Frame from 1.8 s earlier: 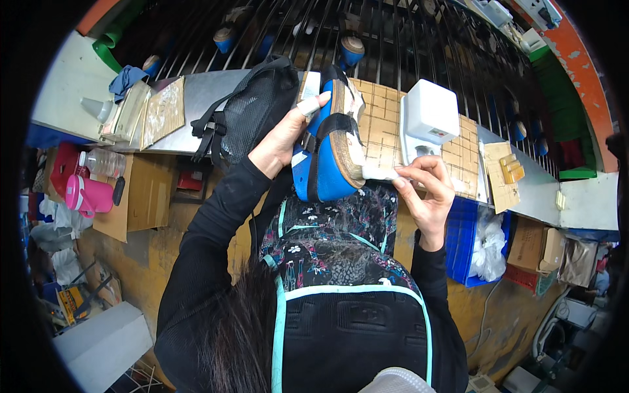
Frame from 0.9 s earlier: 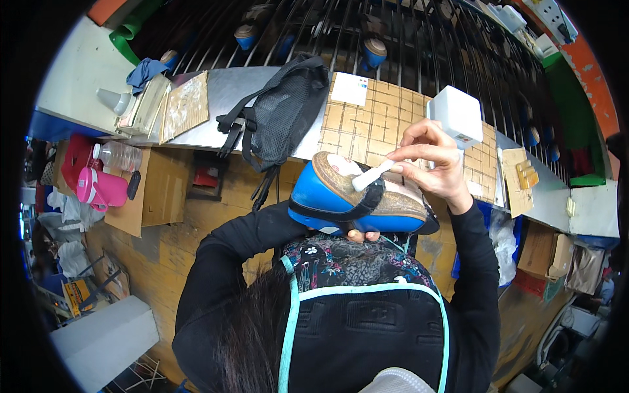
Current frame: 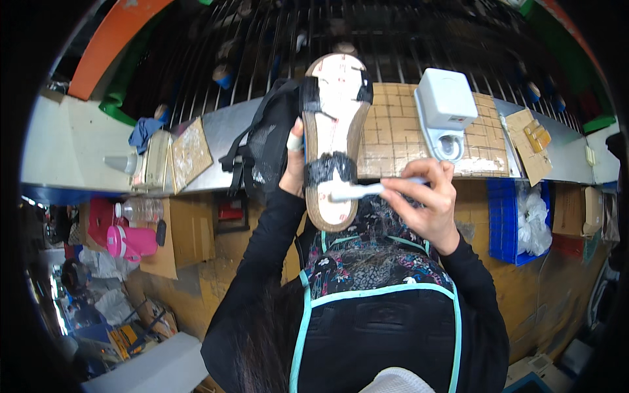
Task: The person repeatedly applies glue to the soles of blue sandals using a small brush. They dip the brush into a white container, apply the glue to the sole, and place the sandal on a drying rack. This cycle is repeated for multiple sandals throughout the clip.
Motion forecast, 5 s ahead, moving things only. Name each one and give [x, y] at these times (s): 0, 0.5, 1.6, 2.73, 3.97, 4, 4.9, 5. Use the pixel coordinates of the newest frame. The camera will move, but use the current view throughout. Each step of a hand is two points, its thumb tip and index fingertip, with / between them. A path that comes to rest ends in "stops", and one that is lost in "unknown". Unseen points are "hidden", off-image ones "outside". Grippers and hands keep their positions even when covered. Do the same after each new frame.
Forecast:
small white glue brush: [366, 190] [399, 115] [526, 89] [533, 82] [546, 161] [537, 157] [460, 156] [462, 159]
black-strapped sandal on blue last: [334, 140] [343, 145] [485, 65] [427, 50] stops
black-strapped sandal on blue last: [529, 88] [529, 88] [529, 88] [518, 75] [443, 154] [436, 158] [314, 116] [326, 107]
left hand: [290, 121]/[332, 117] [311, 130]/[350, 123] [341, 97]/[373, 93] [329, 110]/[362, 107] [400, 162]/[437, 155] [395, 168]/[434, 160] [337, 135]/[280, 92] [348, 138]/[302, 84]
right hand: [385, 196]/[389, 182] [419, 129]/[423, 119] [502, 76]/[502, 79] [517, 93]/[531, 94] [494, 190]/[519, 170] [477, 197]/[505, 173] [470, 160]/[473, 162] [473, 162]/[475, 166]

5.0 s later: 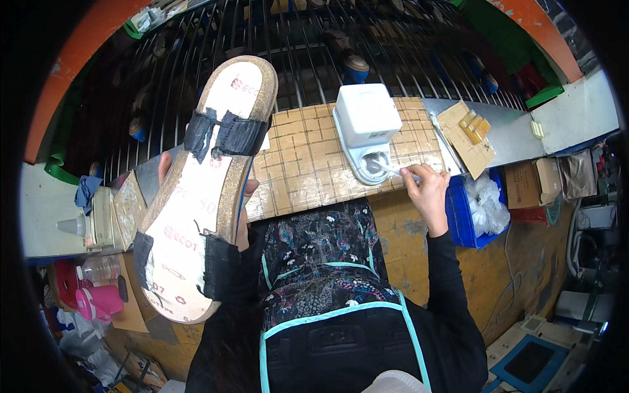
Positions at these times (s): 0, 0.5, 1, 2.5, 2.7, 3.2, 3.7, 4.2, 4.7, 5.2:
small white glue brush: [393, 170] [388, 172] [324, 170] [326, 154] [324, 160] [331, 160] [340, 164] [320, 200] [308, 174] [318, 182]
black-strapped sandal on blue last: [204, 190] [285, 192] [275, 193] [278, 201] [277, 203] [283, 207] [267, 204] [259, 200] stops
left hand: [256, 189]/[202, 142] [284, 173]/[263, 160] [286, 180]/[278, 177] [285, 186]/[283, 183] [281, 184]/[280, 179] [287, 186]/[287, 181] [275, 182]/[262, 180] [268, 183]/[260, 183] [274, 189]/[271, 190] [267, 179]/[263, 179]
right hand: [405, 171]/[408, 174] [396, 178]/[399, 175] [338, 181]/[340, 169] [346, 160]/[348, 148] [348, 162]/[350, 147] [354, 164]/[354, 150] [357, 174]/[357, 163] [330, 208]/[332, 196] [328, 188]/[334, 174] [334, 186]/[335, 173]

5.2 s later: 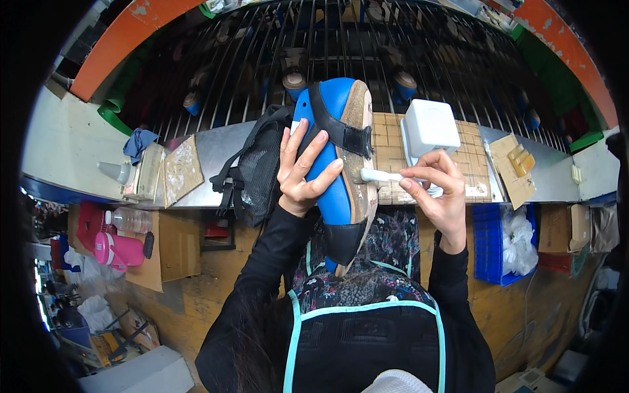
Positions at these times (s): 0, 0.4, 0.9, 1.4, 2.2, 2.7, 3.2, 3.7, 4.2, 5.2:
small white glue brush: [387, 177] [391, 197] [396, 184] [382, 195] [395, 197] [398, 201] [401, 194] [417, 177] [412, 147] [433, 183]
black-strapped sandal on blue last: [340, 177] [342, 170] [342, 165] [331, 161] [339, 151] [345, 150] [341, 149] [369, 148] [377, 144] [389, 201]
left hand: [341, 165]/[343, 161] [341, 158]/[341, 150] [342, 152]/[334, 134] [331, 149]/[319, 132] [338, 137]/[330, 112] [337, 142]/[334, 113] [333, 141]/[330, 113] [360, 148]/[354, 116] [380, 196]/[378, 156] [386, 252]/[401, 220]
right hand: [400, 183]/[403, 172] [401, 201]/[403, 191] [405, 197]/[407, 189] [389, 203]/[392, 193] [401, 203]/[404, 192] [406, 212]/[408, 202] [405, 202]/[411, 191] [418, 184]/[425, 173] [419, 155]/[424, 142] [436, 188]/[436, 176]

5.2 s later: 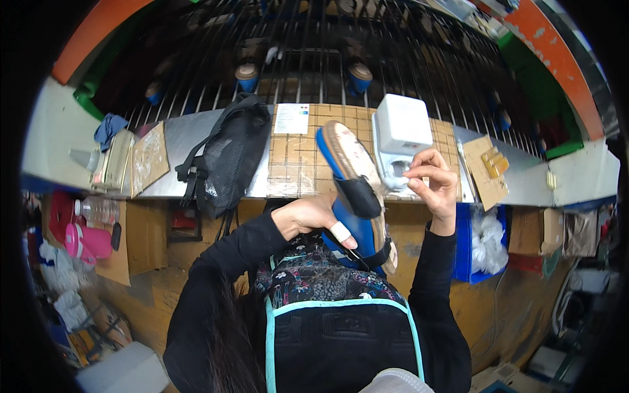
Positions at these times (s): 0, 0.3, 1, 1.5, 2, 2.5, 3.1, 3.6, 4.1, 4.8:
small white glue brush: [403, 180] [419, 182] [414, 188] [362, 170] [345, 134] [352, 144] [355, 168] [342, 177] [340, 166] [351, 187]
black-strapped sandal on blue last: [356, 196] [322, 183] [292, 173] [330, 171] [318, 174] [320, 174] [320, 178] [312, 183] [309, 178] [308, 164]
left hand: [351, 248]/[368, 215] [303, 205]/[322, 165] [254, 137]/[310, 141] [313, 172]/[329, 154] [313, 189]/[318, 152] [305, 172]/[322, 152] [300, 162]/[322, 150] [300, 174]/[310, 157] [297, 172]/[310, 154] [300, 155]/[310, 138]
right hand: [406, 185]/[406, 173] [427, 191]/[430, 190] [421, 191]/[419, 195] [375, 179]/[381, 167] [360, 147]/[365, 136] [367, 152]/[372, 139] [365, 179]/[368, 171] [353, 188]/[358, 179] [354, 178]/[359, 166] [361, 195]/[366, 184]

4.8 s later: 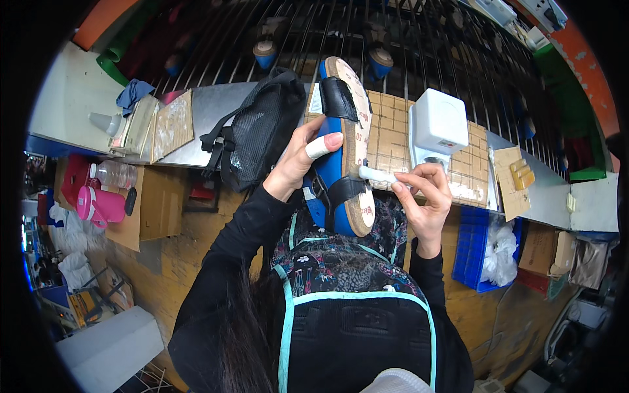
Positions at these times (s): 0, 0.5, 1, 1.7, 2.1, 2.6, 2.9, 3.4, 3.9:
small white glue brush: [383, 177] [391, 198] [388, 202] [385, 184] [390, 205] [386, 188] [390, 196] [404, 191] [370, 194]
black-strapped sandal on blue last: [342, 147] [351, 161] [350, 159] [340, 161] [331, 157] [334, 158] [336, 156] [351, 162] [348, 209]
left hand: [337, 137]/[345, 121] [348, 144]/[356, 133] [345, 143]/[355, 133] [322, 134]/[344, 128] [325, 136]/[330, 119] [338, 145]/[333, 123] [330, 130]/[339, 121] [346, 113]/[365, 127] [346, 170]/[382, 203]
right hand: [392, 186]/[399, 175] [399, 202]/[407, 192] [398, 206]/[405, 193] [393, 197]/[394, 188] [401, 214]/[406, 205] [396, 199]/[404, 187] [400, 204]/[403, 192] [408, 198]/[413, 184] [384, 192]/[382, 176]

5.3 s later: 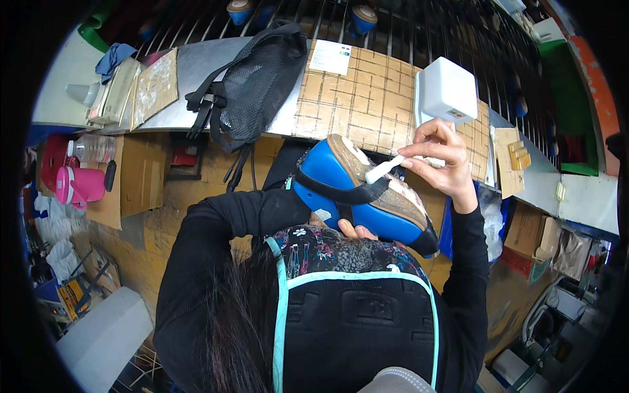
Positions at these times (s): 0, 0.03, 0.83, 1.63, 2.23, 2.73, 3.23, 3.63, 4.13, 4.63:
small white glue brush: [388, 166] [389, 168] [382, 137] [375, 176] [429, 165] [395, 182] [454, 161] [446, 144] [441, 152] [432, 63]
black-strapped sandal on blue last: [362, 195] [362, 195] [365, 190] [347, 89] [324, 79] [303, 68] [345, 80] [358, 94] [370, 105] [379, 113]
left hand: [355, 146]/[390, 166] [355, 147]/[390, 168] [374, 161]/[398, 217] [314, 40]/[362, 53] [276, 55]/[342, 56] [255, 67]/[298, 44] [314, 55]/[366, 87] [326, 63]/[373, 97] [335, 64]/[380, 96] [366, 56]/[405, 91]
right hand: [404, 165]/[402, 151] [405, 167]/[404, 152] [400, 144]/[399, 133] [396, 184]/[402, 168] [388, 172]/[396, 156] [360, 192]/[385, 172] [453, 170]/[458, 166] [452, 155]/[455, 152] [446, 154]/[443, 156] [441, 77]/[448, 70]

